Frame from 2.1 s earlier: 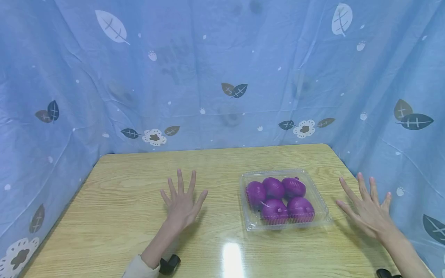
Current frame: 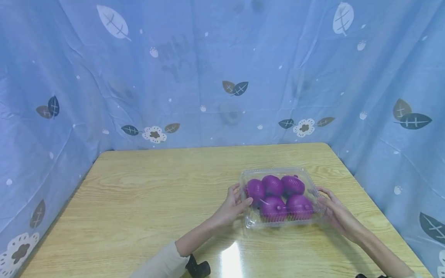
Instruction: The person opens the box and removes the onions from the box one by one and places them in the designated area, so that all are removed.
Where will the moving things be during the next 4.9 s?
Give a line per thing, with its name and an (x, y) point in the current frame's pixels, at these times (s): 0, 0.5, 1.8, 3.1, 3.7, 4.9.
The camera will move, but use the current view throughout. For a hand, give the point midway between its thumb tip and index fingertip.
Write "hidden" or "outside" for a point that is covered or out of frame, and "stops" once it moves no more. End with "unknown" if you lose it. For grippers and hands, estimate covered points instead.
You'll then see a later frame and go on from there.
left hand: (246, 192) (245, 193) (245, 203) stops
right hand: (320, 194) (319, 200) (317, 211) (318, 211) (318, 210) (324, 207)

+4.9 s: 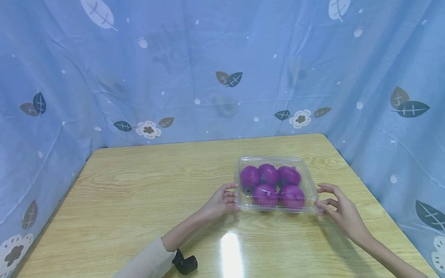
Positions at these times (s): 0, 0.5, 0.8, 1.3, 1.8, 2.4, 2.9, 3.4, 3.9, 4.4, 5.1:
purple onion: (250, 178) (250, 178) (250, 178) (250, 178) (250, 178) (250, 178) (250, 178) (250, 178) (250, 178) (250, 178) (272, 186)
left hand: (240, 199) (241, 201) (242, 200) (240, 183) (240, 168) (238, 132) (246, 139) (245, 142) (256, 152) (266, 174) (274, 193)
right hand: (321, 198) (317, 202) (315, 203) (320, 191) (313, 204) (326, 227) (336, 231) (337, 223) (337, 222) (334, 219) (337, 222)

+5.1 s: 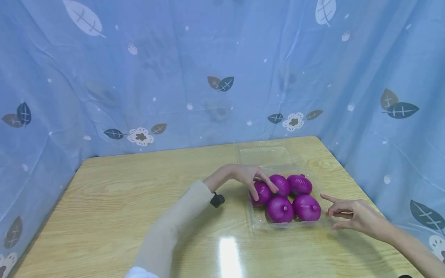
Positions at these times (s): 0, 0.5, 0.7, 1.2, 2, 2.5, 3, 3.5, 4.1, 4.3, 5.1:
purple onion: (261, 193) (262, 192) (264, 188) (265, 187) (257, 181) (254, 178) (246, 183) (236, 164) (227, 150) (226, 152) (222, 154)
left hand: (269, 198) (271, 195) (274, 185) (271, 181) (266, 171) (263, 179) (258, 185) (246, 166) (234, 149) (234, 153) (226, 154)

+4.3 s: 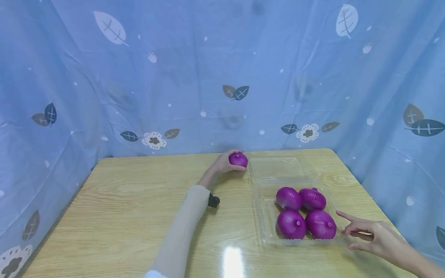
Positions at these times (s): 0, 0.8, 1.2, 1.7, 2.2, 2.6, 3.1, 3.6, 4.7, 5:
left hand: (244, 161) (236, 162) (234, 161) (235, 161) (234, 162) (232, 163) (228, 156) (242, 173) (295, 203) (291, 208)

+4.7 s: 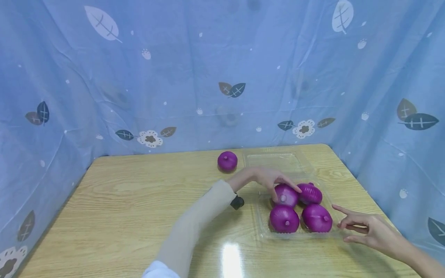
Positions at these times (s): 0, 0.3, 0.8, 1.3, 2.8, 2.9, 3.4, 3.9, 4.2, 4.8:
purple onion: (285, 195) (283, 199) (281, 183) (279, 188) (234, 197) (234, 194) (233, 187) (229, 190) stops
left hand: (292, 199) (288, 204) (289, 189) (290, 183) (242, 203) (242, 199) (239, 187) (237, 194) (237, 196) (236, 197)
right hand: (345, 238) (345, 238) (345, 239) (344, 238) (353, 238) stops

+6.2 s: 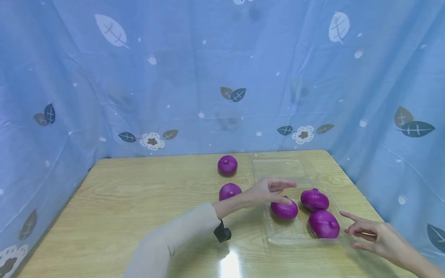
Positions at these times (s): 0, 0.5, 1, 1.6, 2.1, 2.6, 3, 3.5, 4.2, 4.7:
purple onion: (284, 208) (284, 208) (285, 207) (291, 213) (292, 206) (275, 200) (249, 197) (226, 207) (206, 171) (205, 161)
left hand: (295, 195) (296, 195) (299, 197) (304, 219) (305, 216) (288, 207) (261, 202) (230, 215) (212, 174) (212, 161)

